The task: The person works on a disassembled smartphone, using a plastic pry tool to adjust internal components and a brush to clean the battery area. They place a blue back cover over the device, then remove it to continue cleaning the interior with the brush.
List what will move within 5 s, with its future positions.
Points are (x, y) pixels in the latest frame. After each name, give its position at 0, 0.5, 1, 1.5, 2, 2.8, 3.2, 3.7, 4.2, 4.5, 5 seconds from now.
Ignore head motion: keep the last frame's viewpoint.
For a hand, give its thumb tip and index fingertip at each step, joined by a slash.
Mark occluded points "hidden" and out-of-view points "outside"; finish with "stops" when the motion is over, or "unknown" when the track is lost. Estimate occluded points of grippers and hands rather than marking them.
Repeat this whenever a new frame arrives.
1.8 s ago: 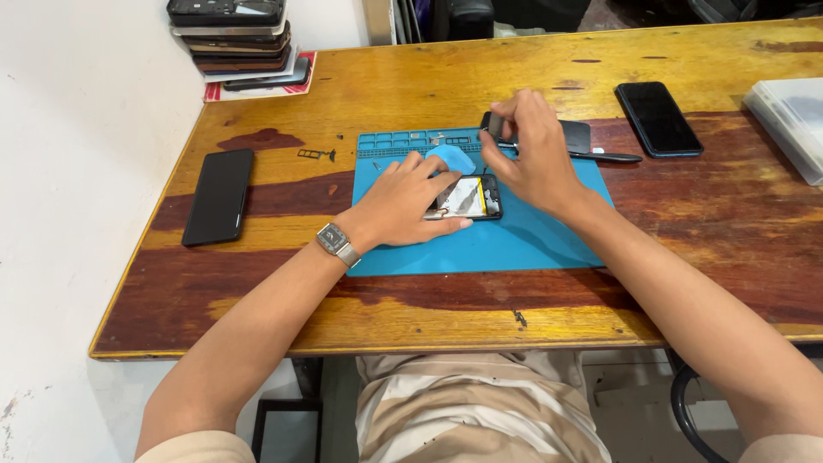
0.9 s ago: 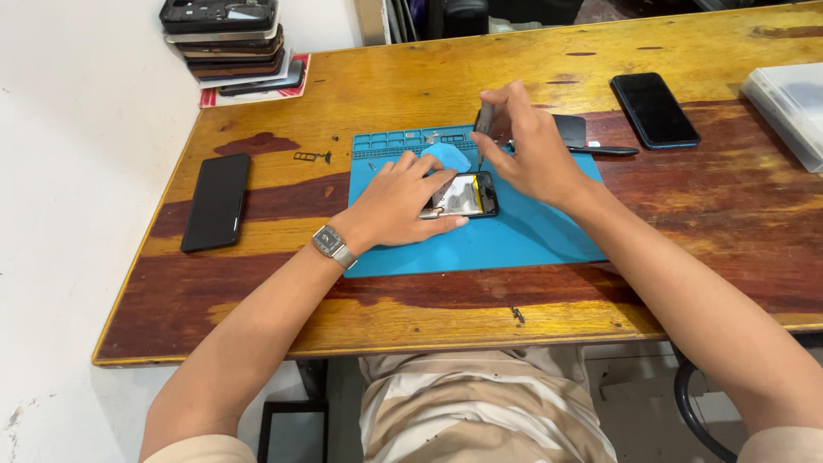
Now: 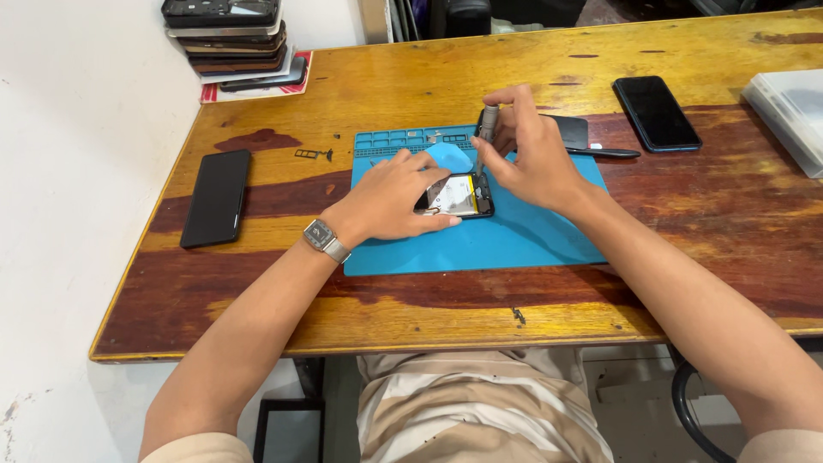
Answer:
gray precision screwdriver: (485, 135) (483, 138) (484, 139) (477, 149) (488, 140) (471, 157) (474, 155) (481, 148) (481, 140) (488, 137) (483, 146)
left hand: (455, 226)/(445, 176) (449, 225)/(438, 175) (445, 226)/(435, 174) (446, 226)/(434, 176) (446, 226)/(434, 174) (459, 175)/(453, 169) (456, 175)/(464, 164) (464, 181)/(471, 157) (461, 172)/(447, 173) (465, 217)/(452, 196) (462, 228)/(455, 202)
right hand: (477, 141)/(493, 103) (475, 141)/(490, 103) (472, 145)/(489, 106) (473, 168)/(488, 123) (475, 150)/(493, 106) (483, 167)/(479, 132) (481, 166)/(481, 127) (482, 162)/(489, 120) (472, 153)/(487, 110) (476, 140)/(494, 107) (471, 151)/(485, 116)

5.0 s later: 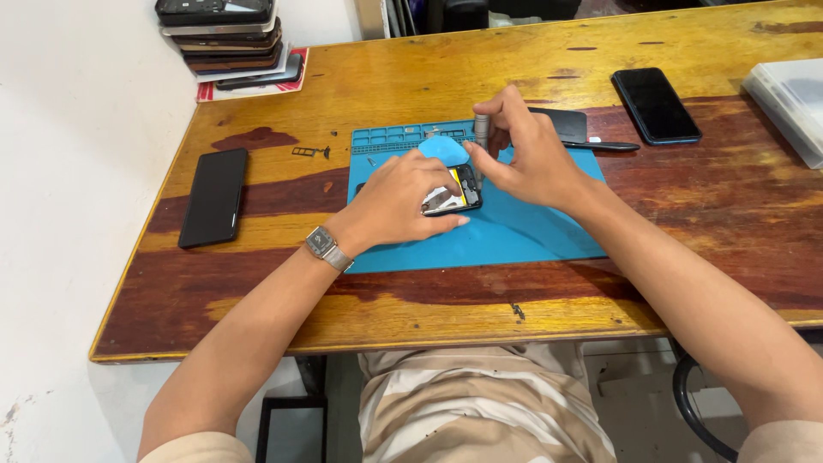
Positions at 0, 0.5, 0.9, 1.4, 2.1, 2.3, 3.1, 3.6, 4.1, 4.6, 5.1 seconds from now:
gray precision screwdriver: (481, 143) (482, 144) (479, 164) (483, 164) (480, 166) (480, 167) (477, 165) (470, 150) (470, 149) (473, 170) (477, 169)
left hand: (461, 226)/(454, 199) (460, 224)/(453, 198) (467, 192)/(478, 149) (465, 182)/(465, 185) (457, 168)/(449, 182) (447, 163)/(453, 143) (458, 181)/(454, 130) (435, 138)/(440, 163) (436, 140)/(445, 166) (439, 157)/(472, 134) (455, 173)/(455, 196)
right hand: (469, 148)/(482, 113) (464, 150)/(488, 118) (471, 139)/(490, 138) (476, 134)/(496, 143) (478, 132)/(494, 141) (478, 131)/(493, 142) (474, 136)/(487, 141) (457, 156)/(465, 132) (456, 156)/(466, 129) (467, 141)/(491, 152) (473, 136)/(492, 146)

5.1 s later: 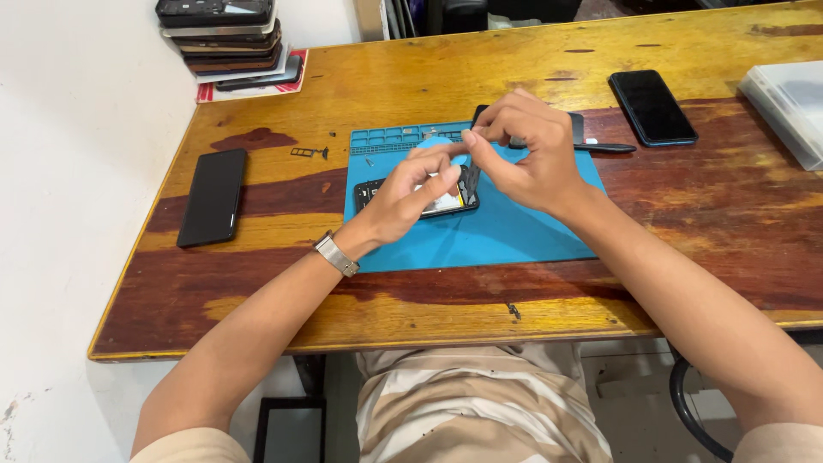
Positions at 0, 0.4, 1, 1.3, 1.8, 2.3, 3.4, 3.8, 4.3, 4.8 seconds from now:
gray precision screwdriver: (473, 168) (475, 166) (474, 164) (476, 164) (458, 173) (461, 169) (449, 147) (447, 152) (449, 156) (447, 163)
opened smartphone with exposed battery: (417, 195) (415, 195) (414, 196) (415, 195) (414, 195) (413, 197) (465, 200) stops
left hand: (452, 172)/(452, 195) (428, 144)/(458, 148) (432, 145)/(450, 146) (441, 148)/(456, 167) (428, 147)/(456, 169) (430, 154)/(454, 137) (443, 244)/(433, 172) (421, 238)/(423, 178) (432, 241)/(435, 182) (427, 234)/(436, 184)
right hand: (469, 135)/(488, 145) (472, 132)/(488, 139) (472, 131)/(485, 135) (474, 130)/(486, 131) (457, 152)/(466, 154) (458, 149)/(466, 145) (444, 160)/(454, 110) (442, 167)/(447, 119) (445, 168)/(451, 120) (443, 177)/(445, 130)

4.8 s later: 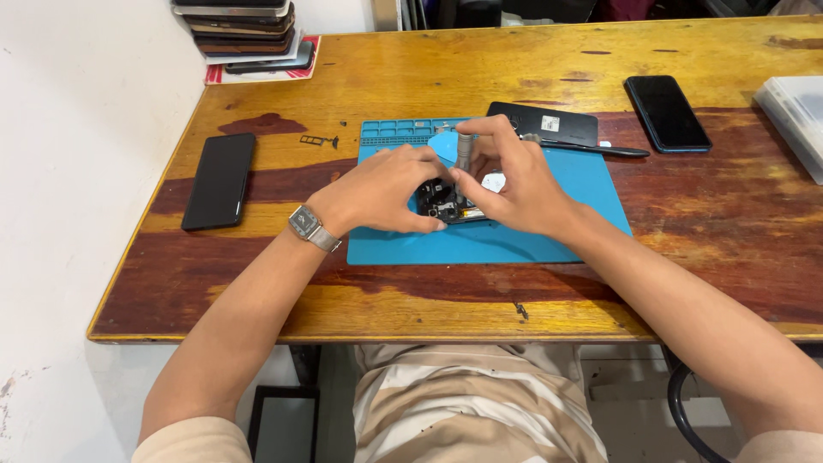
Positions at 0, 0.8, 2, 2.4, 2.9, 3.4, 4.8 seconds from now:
gray precision screwdriver: (463, 161) (464, 165) (469, 174) (467, 175) (463, 175) (463, 178) (451, 172)
left hand: (437, 232)/(448, 182) (467, 209)/(470, 188) (467, 202)/(444, 178) (460, 201)/(451, 186) (458, 209)/(462, 168) (454, 185)/(464, 158) (437, 144)/(439, 173)
right hand: (457, 175)/(463, 127) (462, 166)/(470, 148) (473, 154)/(484, 151) (469, 159)/(480, 153) (469, 153)/(479, 151) (469, 158)/(478, 156) (446, 182)/(453, 139)

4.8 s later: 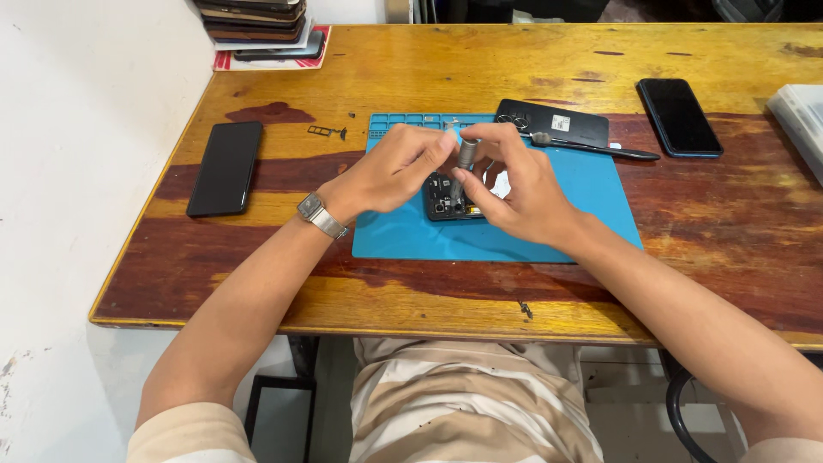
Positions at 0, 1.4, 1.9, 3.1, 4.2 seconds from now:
gray precision screwdriver: (463, 167) (454, 181) (463, 175) (461, 177) (453, 184)
left hand: (450, 137)/(450, 168) (424, 103)/(445, 163) (452, 132)/(482, 167) (445, 119)/(443, 168) (452, 126)/(453, 177)
right hand: (457, 178)/(466, 133) (461, 163)/(474, 156) (472, 147)/(486, 145) (469, 152)/(480, 149) (456, 178)/(469, 168)

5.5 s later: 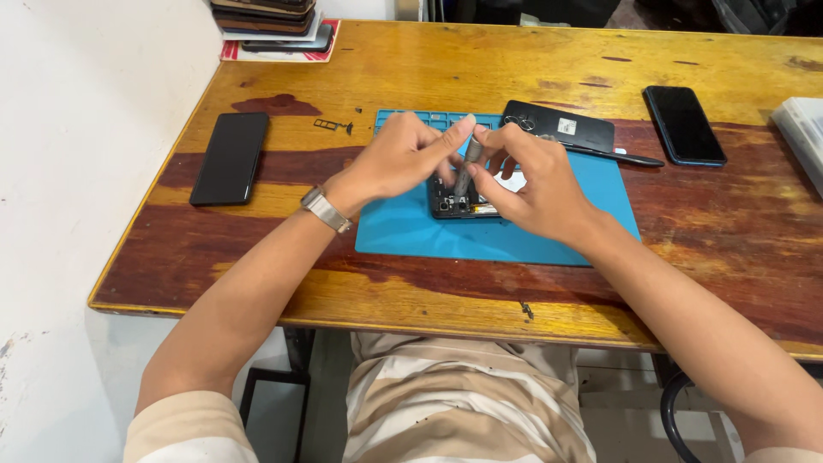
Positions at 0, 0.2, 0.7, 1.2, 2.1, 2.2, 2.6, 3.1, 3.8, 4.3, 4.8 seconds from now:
gray precision screwdriver: (467, 170) (468, 173) (457, 177) (461, 175) (449, 178) (451, 179) (461, 169) (449, 180) (446, 175) (450, 181) (454, 177)
left hand: (466, 127)/(439, 183) (467, 123)/(441, 173) (466, 123)/(446, 169) (466, 125)/(449, 170) (436, 91)/(462, 168) (440, 94)/(453, 173) (441, 100)/(464, 149) (460, 118)/(441, 177) (463, 118)/(423, 177) (433, 101)/(452, 161) (438, 99)/(429, 174)
right hand: (471, 171)/(479, 147) (468, 174)/(479, 149) (460, 183)/(474, 163) (462, 180)/(476, 156) (462, 177)/(463, 158) (461, 172)/(465, 160) (476, 144)/(486, 143) (463, 167)/(469, 159) (448, 183)/(452, 170) (459, 168)/(466, 158) (466, 159)/(473, 154)

